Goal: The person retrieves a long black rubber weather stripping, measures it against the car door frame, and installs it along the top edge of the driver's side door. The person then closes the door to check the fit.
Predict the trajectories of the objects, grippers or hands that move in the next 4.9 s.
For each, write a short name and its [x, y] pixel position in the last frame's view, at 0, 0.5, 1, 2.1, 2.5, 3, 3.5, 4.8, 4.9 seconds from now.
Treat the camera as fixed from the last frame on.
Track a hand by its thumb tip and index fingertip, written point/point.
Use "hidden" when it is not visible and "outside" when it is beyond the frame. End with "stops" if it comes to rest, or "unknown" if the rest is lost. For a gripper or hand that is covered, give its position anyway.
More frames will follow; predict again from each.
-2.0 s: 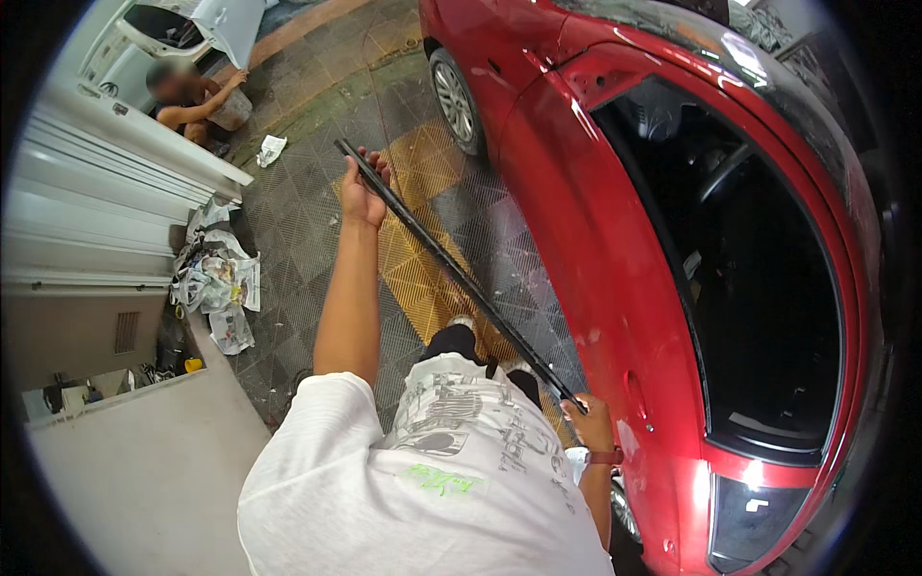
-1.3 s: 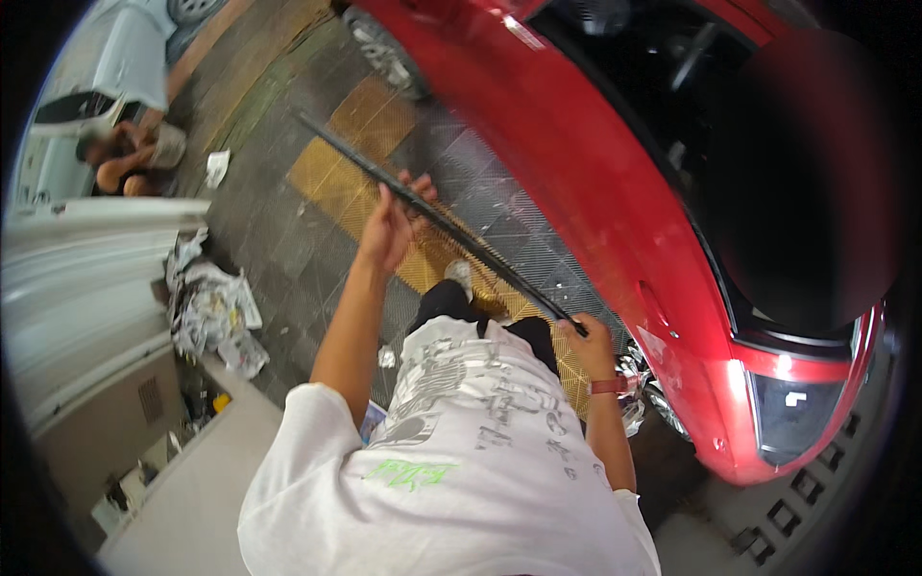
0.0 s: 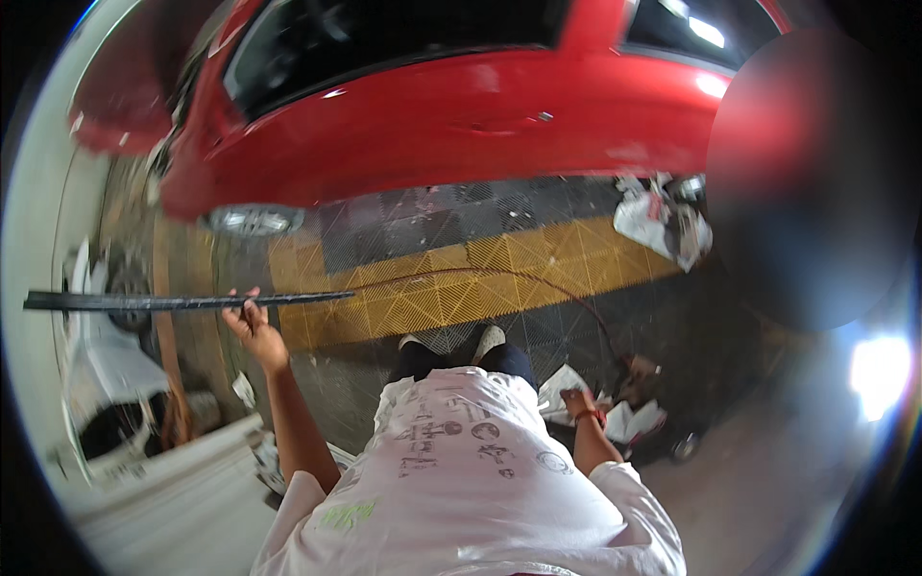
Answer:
long black rubber weather strip: [216, 302] [211, 447] [215, 480] [196, 397] [178, 399] [150, 351] [137, 302] hidden hidden
left hand: [245, 303]/[234, 292] [234, 429]/[226, 428] [243, 473]/[238, 473] [196, 400]/[196, 399] [179, 404]/[179, 401] [151, 358]/[151, 354] [135, 306]/[137, 301] [160, 251]/[162, 258] [164, 251]/[166, 259]
right hand: [552, 396]/[558, 392] [462, 308]/[467, 277] [186, 424]/[144, 389] [208, 258]/[210, 253] [194, 301]/[198, 289] [167, 252]/[173, 249] [180, 248]/[189, 242] [212, 369]/[221, 373] [214, 374]/[223, 378]

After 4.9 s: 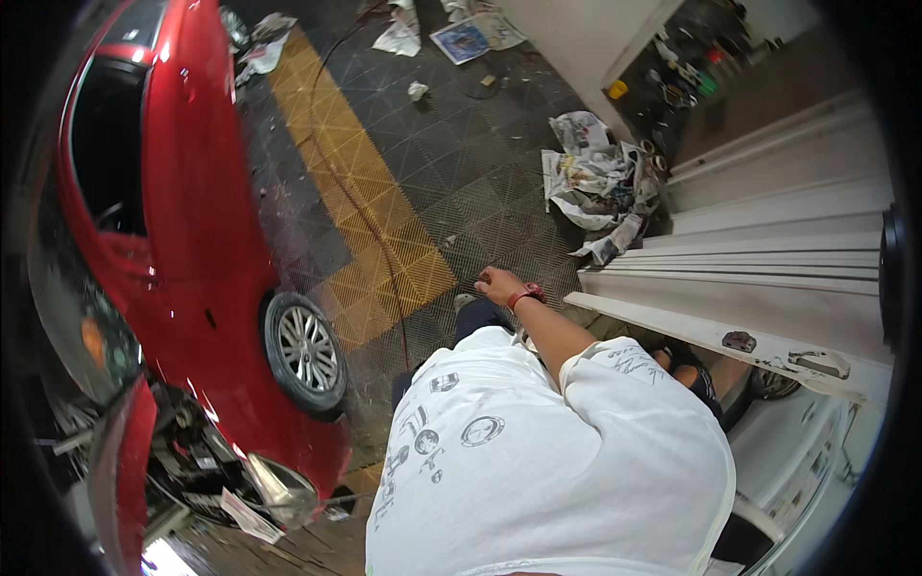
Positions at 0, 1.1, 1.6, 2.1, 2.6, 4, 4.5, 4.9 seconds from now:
long black rubber weather strip: hidden [331, 166] [360, 157] [388, 185] [399, 244] [565, 452] [594, 511] [544, 564]
left hand: [359, 463]/[371, 462] [333, 184]/[330, 179] [365, 156]/[366, 163] [398, 181]/[409, 205] [407, 243]/[411, 253] [543, 431]/[542, 420] [575, 504]/[567, 490] [533, 554]/[535, 545]
right hand: [477, 284]/[482, 275] [540, 197]/[550, 199] [574, 216]/[575, 221] outside unknown

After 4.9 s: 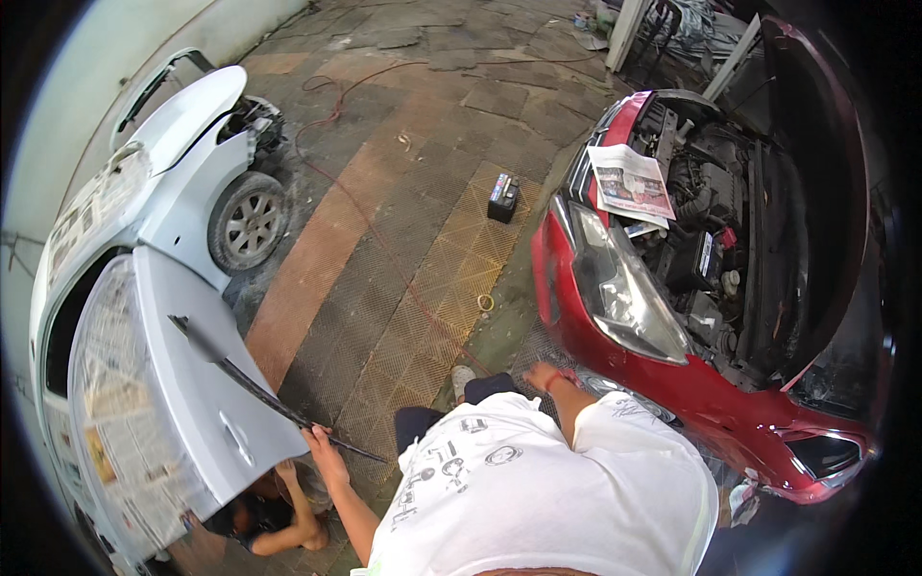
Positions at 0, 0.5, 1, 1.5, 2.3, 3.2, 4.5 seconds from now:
long black rubber weather strip: [281, 409] [291, 229] [330, 132] [403, 63] [536, 11] [643, 30] [662, 14]
left hand: [311, 426]/[316, 427] [296, 249]/[288, 233] [328, 138]/[329, 132] [397, 65]/[401, 64] [532, 10]/[533, 13] [641, 28]/[640, 31] [663, 16]/[661, 16]
right hand: [518, 378]/[527, 373] [481, 261]/[492, 265] [479, 253]/[485, 260] [515, 77]/[523, 83] [540, 125]/[540, 132] [643, 108]/[644, 116] [692, 74]/[693, 79]

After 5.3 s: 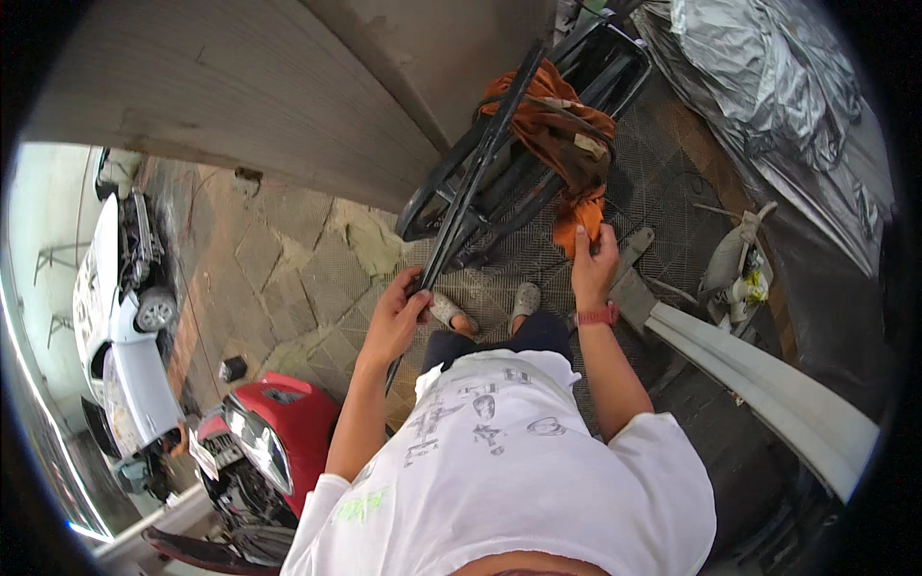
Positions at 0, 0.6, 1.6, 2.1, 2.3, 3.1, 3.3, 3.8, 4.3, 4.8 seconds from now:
long black rubber weather strip: [439, 259] [492, 247] [464, 280] [465, 292] [459, 284] [465, 296] [425, 344] [370, 417] [340, 422] [331, 425]
orange cloth: [562, 144] [555, 132] [551, 124] [562, 110] [570, 119] [549, 107] [538, 142] [531, 115] stops
left hand: [426, 290]/[429, 268] [482, 289]/[475, 262] [459, 312]/[455, 280] [463, 313]/[459, 282] [457, 313]/[455, 283] [454, 331]/[451, 303] [415, 379]/[409, 357] [383, 427]/[374, 422] [349, 430]/[341, 426] [337, 428]/[329, 424]
right hand: [577, 224]/[583, 223] [508, 244]/[489, 230] [528, 179]/[513, 177] [566, 109]/[546, 101] [568, 93]/[544, 81] [527, 196]/[515, 186] [504, 158]/[517, 157] [198, 308]/[213, 298] [149, 339]/[157, 330] [169, 359]/[173, 356]

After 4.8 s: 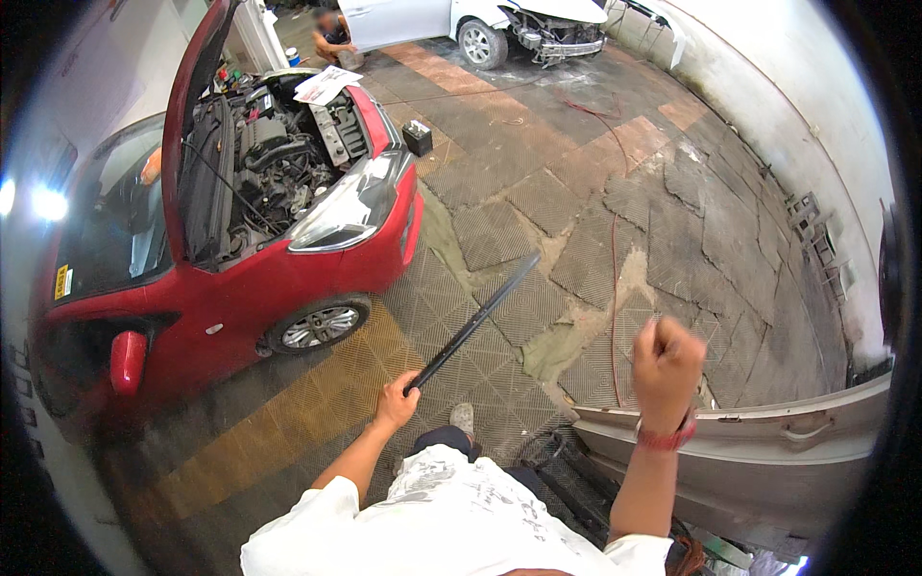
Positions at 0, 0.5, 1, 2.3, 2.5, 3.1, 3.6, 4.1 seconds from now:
long black rubber weather strip: [421, 377] [438, 403] [444, 439] [441, 445] [434, 446] [574, 525] [608, 555] [603, 564]
orange cloth: [689, 554] [689, 554] [689, 554] [689, 554] [689, 554] [689, 554] [689, 554] outside
left hand: [418, 388]/[420, 372] [434, 414]/[437, 398] [432, 455]/[434, 438] [428, 461]/[432, 445] [424, 464]/[428, 448] [541, 528]/[555, 519] [589, 558]/[598, 549] [582, 570]/[591, 557]
right hand: [654, 326]/[665, 358] [611, 418]/[639, 431] [632, 394]/[637, 399] [707, 478]/[698, 493] [614, 531]/[613, 543] outside [591, 570]/[590, 566] outside

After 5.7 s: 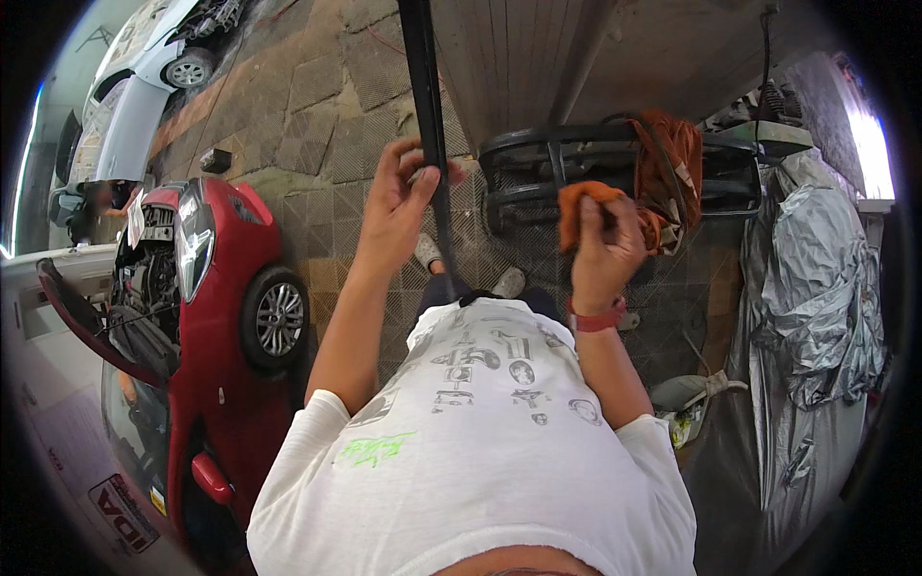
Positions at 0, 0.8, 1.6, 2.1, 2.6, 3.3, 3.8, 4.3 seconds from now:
long black rubber weather strip: [434, 151] [427, 135] [385, 124] [231, 210] [121, 283] [203, 92] [222, 58] [171, 75]
orange cloth: [648, 187] [655, 199] [643, 174] [560, 225] hidden hidden hidden hidden
left hand: [437, 170]/[437, 146] [427, 141]/[416, 124] [394, 135]/[387, 128] [212, 227]/[214, 223] [120, 305]/[117, 302] [207, 88]/[209, 92] [197, 95]/[205, 97] [157, 90]/[159, 92]
right hand: [584, 200]/[589, 199] [559, 253]/[564, 244] [602, 254]/[601, 245] [620, 104]/[640, 116] [241, 82]/[245, 74] [261, 63]/[267, 56] [238, 41]/[245, 38] [199, 41]/[203, 38]

